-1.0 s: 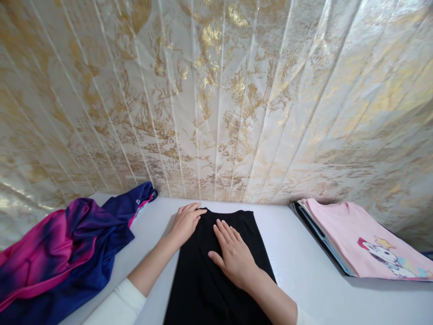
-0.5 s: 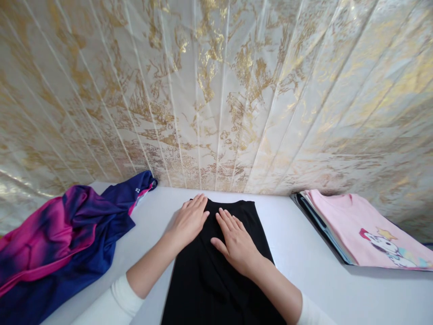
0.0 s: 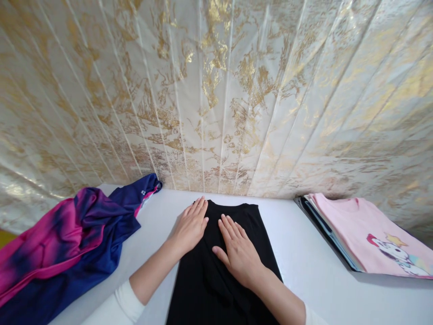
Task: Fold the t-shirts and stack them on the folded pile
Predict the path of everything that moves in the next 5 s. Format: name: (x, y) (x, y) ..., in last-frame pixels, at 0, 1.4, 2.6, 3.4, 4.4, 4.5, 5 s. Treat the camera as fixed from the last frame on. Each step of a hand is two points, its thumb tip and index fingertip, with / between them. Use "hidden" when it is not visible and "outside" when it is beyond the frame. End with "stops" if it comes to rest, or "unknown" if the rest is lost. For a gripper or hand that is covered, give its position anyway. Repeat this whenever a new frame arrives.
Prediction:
black t-shirt: (223, 264) (227, 259) (228, 258) (227, 254) stops
left hand: (206, 218)/(209, 204) (262, 265)/(261, 237) (265, 254)/(257, 223) (266, 253)/(265, 230) stops
right hand: (214, 247)/(219, 221) (253, 214)/(243, 207) (254, 205)/(254, 207) (254, 205)/(254, 208) (247, 202)/(250, 206) (245, 203)/(246, 204) (245, 201)/(243, 202)

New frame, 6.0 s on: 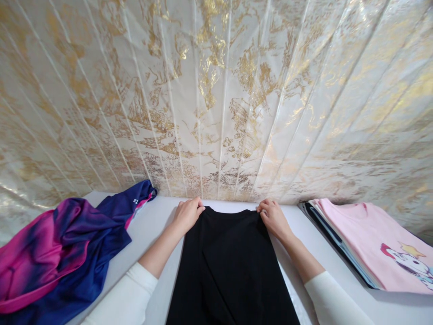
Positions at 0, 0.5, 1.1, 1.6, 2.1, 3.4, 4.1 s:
black t-shirt: (229, 267) (229, 266) (230, 276) (232, 281) (231, 296) outside outside
left hand: (203, 208)/(202, 209) (249, 238)/(250, 226) (243, 250)/(243, 229) (229, 267)/(236, 238) (224, 302)/(229, 261) outside outside
right hand: (263, 213)/(257, 215) (258, 210)/(254, 213) (246, 226)/(240, 213) (238, 238)/(235, 217) (231, 284)/(222, 252) (229, 315)/(217, 275) (232, 278)/(224, 246)

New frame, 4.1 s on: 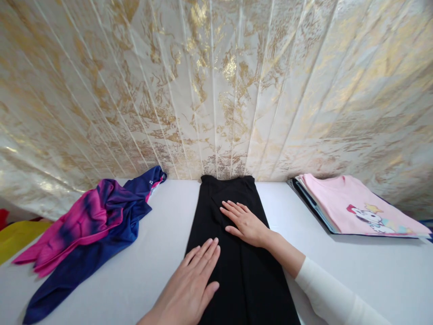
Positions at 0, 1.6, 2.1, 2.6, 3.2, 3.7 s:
black t-shirt: (232, 244) (222, 247) (221, 257) (222, 257) (228, 261) (227, 263)
right hand: (226, 228)/(219, 209) (244, 288)/(238, 254) (241, 288)/(227, 284) (229, 310)/(214, 319) (224, 305)/(218, 315) outside

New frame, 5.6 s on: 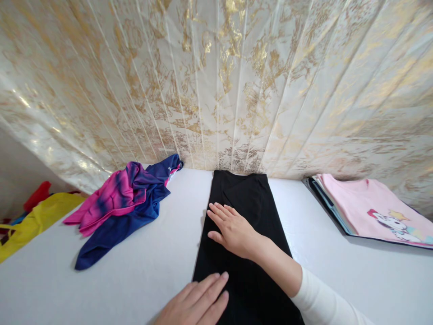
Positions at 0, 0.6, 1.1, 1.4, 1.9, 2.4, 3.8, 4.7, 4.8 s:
black t-shirt: (242, 242) (240, 237) (243, 243) (244, 242) (243, 242) (244, 242) (238, 223) stops
left hand: (215, 316)/(229, 295) (236, 305)/(237, 257) outside/(284, 297) outside/(287, 315) (233, 276)/(236, 242) (231, 292)/(237, 253) unknown
right hand: (208, 232)/(207, 211) (210, 201)/(214, 186) (255, 222)/(253, 202) (254, 217)/(255, 198) (254, 252)/(256, 224) (260, 275)/(257, 243) (258, 200)/(259, 191) (251, 192)/(255, 182) (252, 190)/(255, 181)

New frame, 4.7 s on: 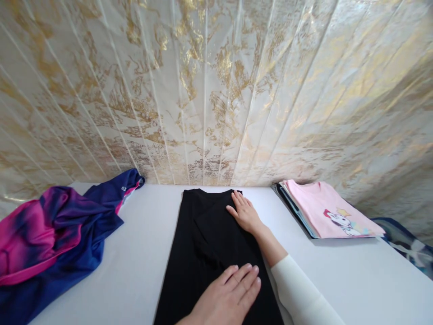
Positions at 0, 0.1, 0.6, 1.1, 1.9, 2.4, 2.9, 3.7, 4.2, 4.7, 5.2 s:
black t-shirt: (214, 255) (216, 254) (216, 243) stops
left hand: (252, 309)/(262, 285) (255, 306)/(265, 283) (255, 255)/(249, 228) (254, 256)/(250, 229) (249, 233)/(245, 213) (249, 234)/(244, 213) (235, 219)/(232, 202) (190, 190)/(188, 188) (192, 189)/(190, 188) (192, 188)/(191, 190) (189, 191)/(191, 190)
right hand: (227, 208)/(231, 195) (228, 206)/(231, 194) (248, 195)/(240, 191) (239, 193)/(238, 194) (242, 191)/(238, 193) (231, 190)/(233, 190) (231, 190)/(232, 191) (187, 233)/(187, 211) (187, 234)/(187, 212) unknown

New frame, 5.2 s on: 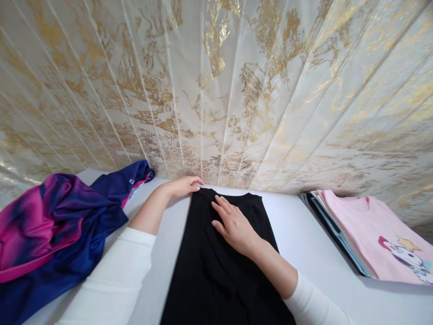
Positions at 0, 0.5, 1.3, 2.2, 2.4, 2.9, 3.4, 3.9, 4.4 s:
black t-shirt: (228, 256) (227, 257) (229, 259) (230, 267) (230, 269) stops
left hand: (201, 190)/(203, 189) (202, 192)/(201, 191) (207, 207)/(209, 206) (199, 266)/(213, 259) (201, 265)/(210, 267) (200, 269)/(207, 273) (208, 278)/(209, 280) (204, 283)/(211, 286) (204, 284)/(209, 283)
right hand: (214, 221)/(211, 205) (217, 215)/(213, 209) (227, 217)/(220, 203) (232, 270)/(223, 267) (227, 271)/(214, 264) (226, 263)/(222, 266) (226, 264)/(224, 269) (227, 268)/(225, 267) (220, 270)/(221, 277)

